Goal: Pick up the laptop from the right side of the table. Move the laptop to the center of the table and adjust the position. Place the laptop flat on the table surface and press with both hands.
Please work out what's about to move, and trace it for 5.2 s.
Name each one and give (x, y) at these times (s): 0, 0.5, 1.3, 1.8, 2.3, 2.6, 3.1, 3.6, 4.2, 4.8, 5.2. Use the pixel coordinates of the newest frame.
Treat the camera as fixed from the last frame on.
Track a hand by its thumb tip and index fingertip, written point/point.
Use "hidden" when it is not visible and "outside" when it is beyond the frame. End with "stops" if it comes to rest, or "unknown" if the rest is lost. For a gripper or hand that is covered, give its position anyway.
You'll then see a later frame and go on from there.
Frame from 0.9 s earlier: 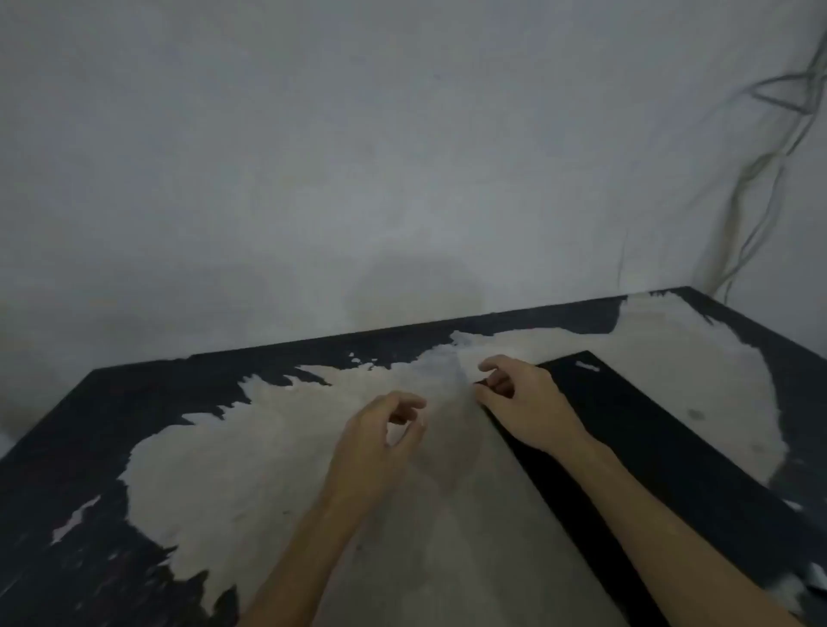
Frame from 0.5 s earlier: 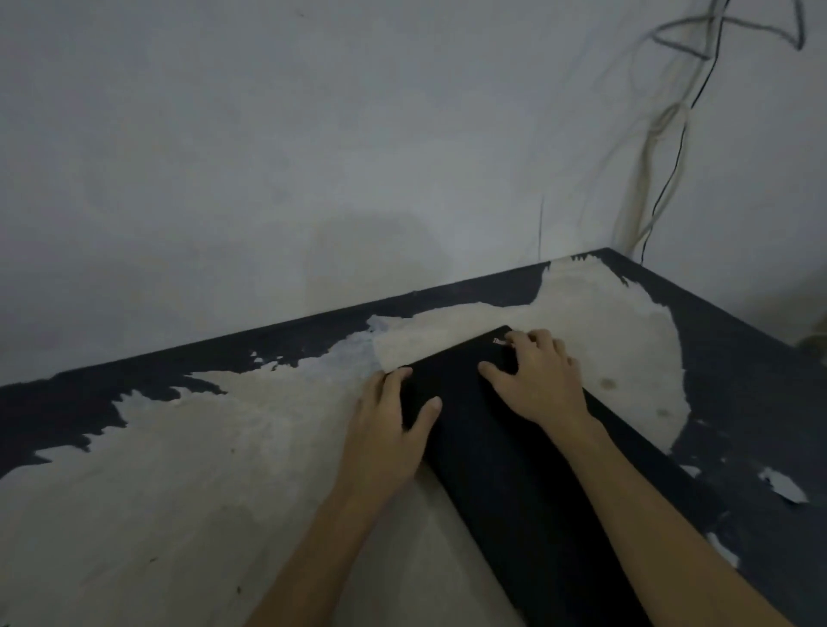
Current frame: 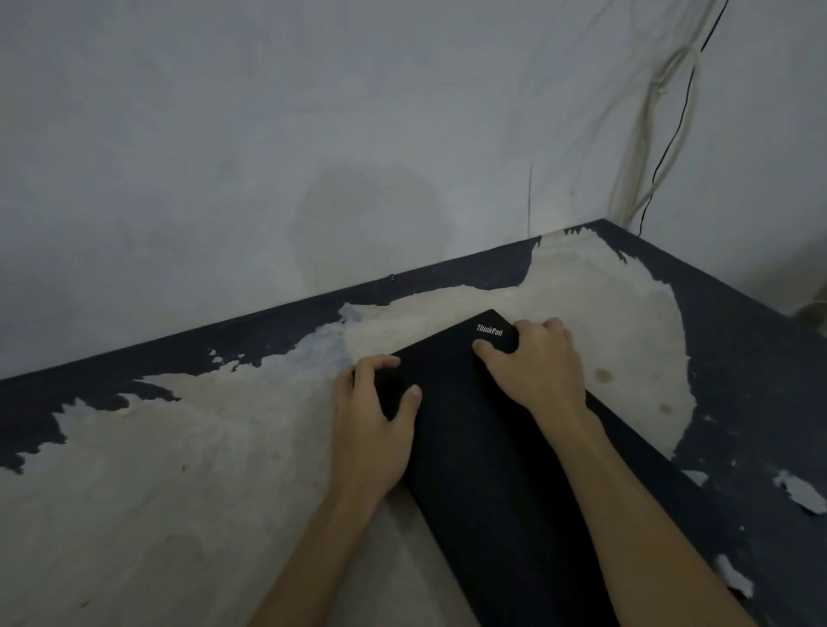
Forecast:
black ThinkPad laptop: (510, 459) (490, 442) (330, 486) (304, 447) (303, 376) (311, 350) (290, 347) (191, 394) (236, 426) (211, 390) (234, 380)
left hand: (416, 386)/(401, 358) (361, 359)/(346, 340) (232, 327)/(243, 315) (238, 348)/(242, 318) (173, 367)/(181, 351) (208, 345)/(175, 320) (204, 350)/(171, 324) (101, 386)/(64, 355) (131, 398)/(110, 357) (123, 387)/(98, 360) (138, 383)/(123, 362)
right hand: (478, 338)/(511, 347) (473, 321)/(501, 337) (372, 314)/(373, 298) (390, 303)/(393, 296) (442, 321)/(454, 314) (456, 330)/(475, 326) (429, 320)/(447, 316) (344, 335)/(344, 322) (354, 345)/(357, 319) (313, 317)/(335, 297) (325, 309)/(345, 295)

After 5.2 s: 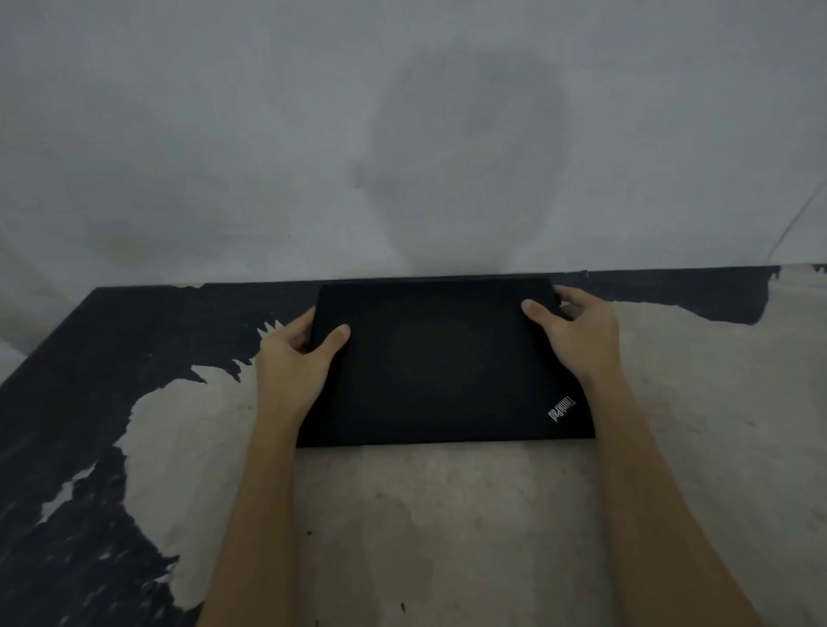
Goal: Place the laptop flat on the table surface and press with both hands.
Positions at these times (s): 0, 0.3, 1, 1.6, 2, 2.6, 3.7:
black ThinkPad laptop: (443, 356) (445, 358) (443, 363) (439, 372) (443, 353) stops
left hand: (344, 328)/(329, 303) (343, 326)/(320, 305) (359, 361)/(336, 319) (403, 445)/(390, 369) (405, 421)/(396, 351) (406, 416)/(384, 353) (406, 409)/(387, 365)
right hand: (527, 298)/(543, 285) (530, 303)/(547, 288) (532, 341)/(554, 313) (463, 443)/(489, 353) (462, 416)/(493, 335) (464, 416)/(494, 334) (472, 394)/(497, 343)

